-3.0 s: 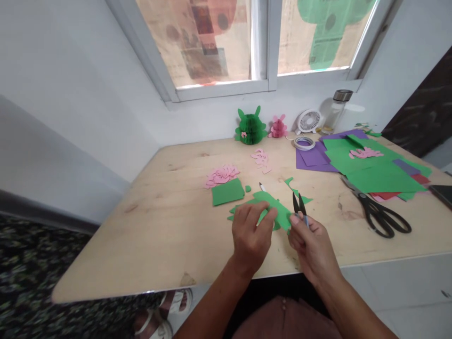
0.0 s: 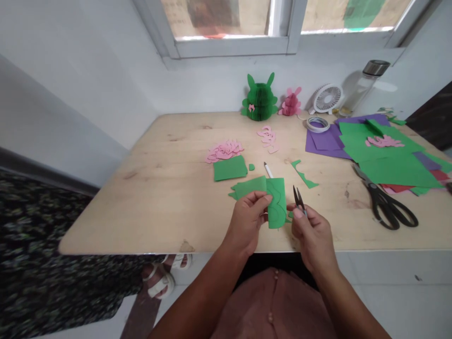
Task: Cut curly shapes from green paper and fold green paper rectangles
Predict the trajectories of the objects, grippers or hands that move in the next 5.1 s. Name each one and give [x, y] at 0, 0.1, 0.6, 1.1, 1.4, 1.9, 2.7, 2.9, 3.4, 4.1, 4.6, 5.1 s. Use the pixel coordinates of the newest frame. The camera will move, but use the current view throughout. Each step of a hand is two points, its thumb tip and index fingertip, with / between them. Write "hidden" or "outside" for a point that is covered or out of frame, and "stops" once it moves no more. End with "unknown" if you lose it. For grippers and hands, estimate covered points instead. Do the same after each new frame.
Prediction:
folded green paper with drawn curves: [276, 202] [278, 205] [278, 206] [278, 207] [282, 213] [282, 212] [280, 208] [278, 207] [274, 205] [275, 214] [276, 212] [279, 208]
small blue-handled thread snips: [300, 203] [302, 204] [301, 204] [301, 203] [305, 203] [301, 200] [301, 211] [301, 216] [304, 231] [296, 219] [294, 217] [292, 214]
left hand: [275, 196]/[269, 199] [277, 198]/[272, 201] [279, 202]/[269, 203] [280, 205]/[271, 206] [282, 210]/[277, 218] [284, 212]/[281, 217] [283, 208]/[279, 216] [281, 206]/[277, 213] [276, 204]/[273, 211] [279, 210]/[277, 218] [286, 210]/[281, 213] [287, 202]/[282, 208]
right hand: [293, 209]/[287, 211] [289, 209]/[288, 211] [288, 206]/[289, 210] [288, 208]/[288, 211] [291, 211]/[291, 214] [289, 207]/[289, 211] [289, 214]/[292, 204] [292, 223]/[295, 211] [305, 229]/[293, 227] [296, 221]/[290, 221] [294, 220]/[287, 222] [293, 214]/[286, 220]

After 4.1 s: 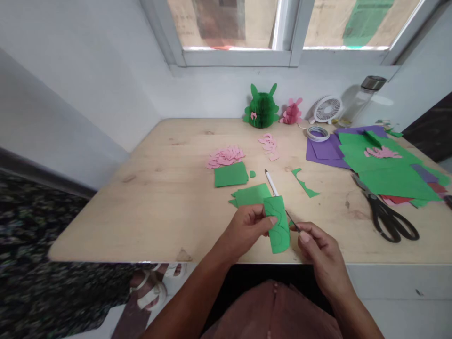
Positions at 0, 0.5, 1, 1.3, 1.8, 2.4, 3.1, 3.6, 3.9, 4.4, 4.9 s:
folded green paper with drawn curves: [278, 224] [279, 222] [281, 218] [281, 215] [282, 214] [283, 211] [283, 211] [283, 210] [283, 211] [281, 212] [276, 211]
small blue-handled thread snips: [298, 230] [295, 227] [293, 224] [293, 226] [293, 224] [293, 222] [294, 219] stops
left hand: [282, 220]/[279, 229] [289, 220]/[283, 223] [289, 212]/[284, 218] [289, 210]/[285, 216] [288, 210]/[285, 215] [290, 207]/[286, 212] [290, 207]/[287, 214] [291, 208]/[287, 214] [290, 208]/[286, 214] [291, 207]/[285, 212] [282, 199]/[273, 208]
right hand: [298, 232]/[291, 231] [296, 231]/[288, 232] [295, 224]/[287, 229] [295, 222]/[292, 238] stops

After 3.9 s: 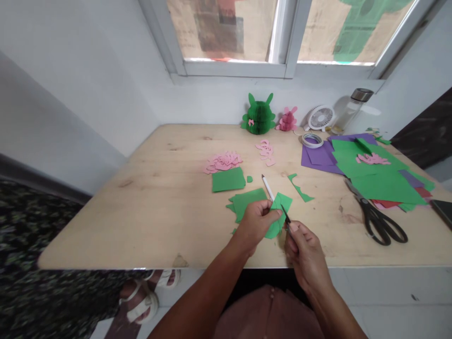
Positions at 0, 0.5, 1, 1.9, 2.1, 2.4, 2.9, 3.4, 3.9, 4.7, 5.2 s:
folded green paper with drawn curves: [279, 215] [277, 216] [272, 215] [273, 227] [273, 224] [275, 227] [276, 225] stops
small blue-handled thread snips: [288, 221] [288, 221] [289, 222] [301, 228] [292, 233] [291, 235] [290, 231] [289, 229] stops
left hand: [285, 212]/[282, 218] [286, 211]/[280, 216] [278, 203]/[270, 212] [276, 214]/[266, 215] [274, 211]/[264, 213] [277, 213]/[267, 215] [279, 213]/[270, 216] [281, 213]/[272, 216] stops
right hand: [291, 223]/[291, 237] [289, 222]/[285, 232] [292, 224]/[284, 230] [304, 223]/[288, 225] [297, 235]/[284, 243] [296, 234]/[290, 253] [293, 231]/[286, 246] [291, 227]/[299, 254] [292, 225]/[302, 250] [291, 227]/[286, 238] [291, 225]/[288, 240]

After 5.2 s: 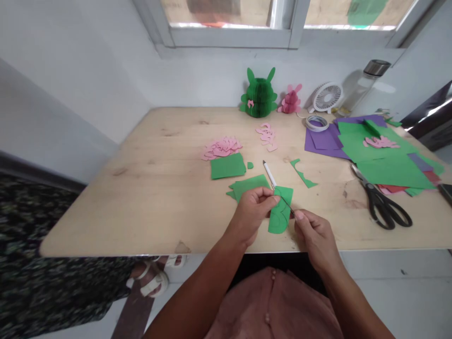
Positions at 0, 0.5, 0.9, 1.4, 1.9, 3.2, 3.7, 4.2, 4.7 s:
folded green paper with drawn curves: [281, 210] [281, 209] [281, 209] [283, 210] [282, 211] [290, 214] [291, 214] stops
left hand: [285, 197]/[277, 201] [286, 195]/[277, 200] [285, 194]/[276, 197] [286, 195]/[277, 200] [286, 194]/[276, 201] [287, 197]/[285, 202] [288, 197]/[286, 201] [287, 196]/[285, 201] [286, 195]/[282, 200]
right hand: [294, 212]/[290, 226] [294, 211]/[289, 225] [294, 212]/[288, 223] [295, 212]/[300, 233] [296, 212]/[305, 234] [297, 209]/[283, 215] [298, 207]/[284, 211] [297, 206]/[283, 207] [296, 206]/[282, 211]

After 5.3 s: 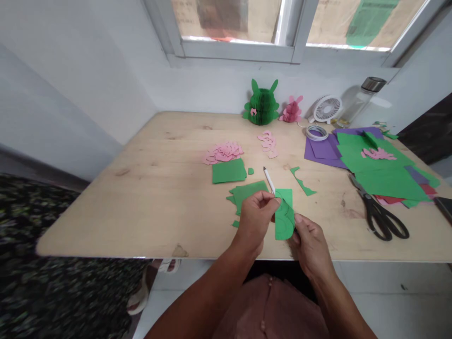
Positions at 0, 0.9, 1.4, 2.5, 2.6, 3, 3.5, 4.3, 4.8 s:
folded green paper with drawn curves: [285, 215] [281, 215] [280, 215] [271, 221] [273, 224] [278, 219] [274, 202] [272, 189] [278, 191]
small blue-handled thread snips: [294, 219] [292, 220] [292, 219] [314, 212] [313, 209] [303, 204] [309, 200] [300, 219] [292, 223]
left hand: [282, 199]/[277, 204] [281, 200]/[275, 206] [280, 199]/[274, 205] [281, 208]/[276, 208] [284, 216]/[280, 218] [285, 210]/[283, 210] [290, 224]/[286, 223] [277, 207]/[271, 209] [279, 208]/[275, 209]
right hand: [294, 214]/[297, 236] [294, 216]/[297, 238] [292, 216]/[295, 236] [313, 216]/[302, 216] [303, 217]/[300, 212] [292, 210]/[295, 217] [295, 202]/[302, 216] [302, 220]/[290, 226] [296, 224]/[287, 234]

